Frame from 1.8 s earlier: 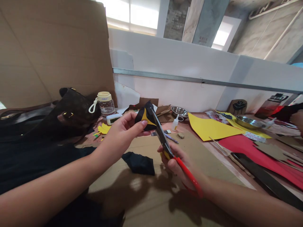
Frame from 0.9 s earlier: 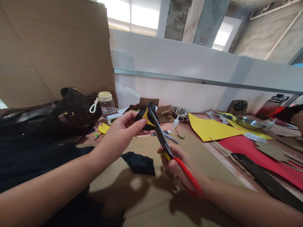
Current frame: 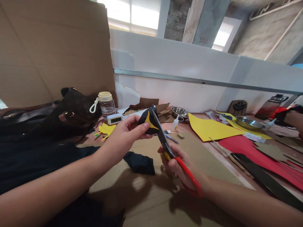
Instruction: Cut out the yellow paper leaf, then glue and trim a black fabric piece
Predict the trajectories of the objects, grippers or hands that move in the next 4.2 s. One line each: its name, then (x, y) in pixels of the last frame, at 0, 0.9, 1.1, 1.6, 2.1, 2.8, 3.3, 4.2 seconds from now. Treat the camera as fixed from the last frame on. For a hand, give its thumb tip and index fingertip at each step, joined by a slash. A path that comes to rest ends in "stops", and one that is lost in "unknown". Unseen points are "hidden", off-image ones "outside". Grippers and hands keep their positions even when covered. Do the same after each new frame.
scissors with red and yellow handles: (169, 151) (170, 151) (170, 151) (170, 151) (170, 151) (170, 150) (170, 150) (172, 140)
black fabric piece with yellow paper shape: (149, 121) (150, 123) (150, 124) (150, 123) (151, 126) (151, 127) (151, 127) (151, 132)
left hand: (153, 123)/(152, 123) (155, 126)/(151, 128) (155, 126)/(152, 128) (154, 125)/(153, 123) (157, 128)/(152, 129) (158, 131)/(151, 132) (158, 130)/(152, 129) (155, 133)/(150, 132)
right hand: (167, 158)/(159, 153) (168, 159)/(159, 153) (167, 159)/(158, 154) (168, 159)/(159, 154) (168, 159)/(159, 152) (168, 157)/(159, 153) (166, 158)/(158, 153) (169, 141)/(162, 143)

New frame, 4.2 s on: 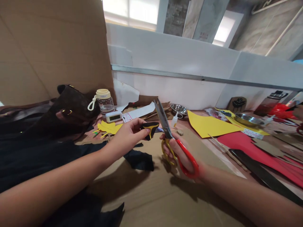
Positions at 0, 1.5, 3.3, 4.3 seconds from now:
scissors with red and yellow handles: (170, 137) (170, 136) (173, 141) (171, 143)
black fabric piece with yellow paper shape: (150, 129) (157, 147) (154, 107) (151, 106)
left hand: (153, 130)/(149, 129) (141, 145)/(142, 149) (160, 108)/(162, 108) (161, 108)/(159, 107)
right hand: (167, 138)/(161, 140) (160, 143)/(161, 137) (172, 145)/(160, 141) (168, 152)/(160, 142)

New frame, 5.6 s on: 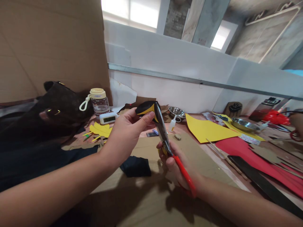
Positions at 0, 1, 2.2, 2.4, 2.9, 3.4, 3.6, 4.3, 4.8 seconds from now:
left hand: (160, 112)/(158, 111) (159, 112)/(156, 111) (159, 114)/(158, 112) (158, 115)/(158, 112) (156, 116)/(155, 113) (159, 114)/(158, 119) (157, 115)/(156, 118) stops

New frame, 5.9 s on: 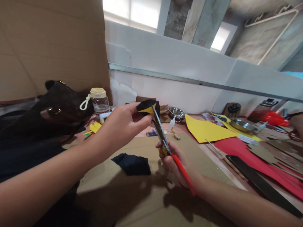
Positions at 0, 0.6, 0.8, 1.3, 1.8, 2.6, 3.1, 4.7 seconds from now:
scissors with red and yellow handles: (168, 149) (168, 149) (168, 149) (168, 149) (168, 149) (172, 157) (171, 156) hidden
black fabric piece with yellow paper shape: (148, 108) (148, 107) (148, 107) (149, 107) (148, 106) (154, 157) (155, 157) (145, 56)
left hand: (151, 117)/(150, 122) (153, 115)/(149, 122) (152, 115)/(150, 120) (152, 116)/(149, 119) (151, 114)/(151, 115) (149, 158)/(146, 164) (148, 154)/(144, 159) (162, 62)/(157, 66)
right hand: (163, 154)/(157, 149) (163, 154)/(157, 149) (163, 155)/(157, 149) (163, 155)/(157, 149) (165, 158)/(156, 149) (155, 161)/(159, 150) (154, 163)/(158, 150) unknown

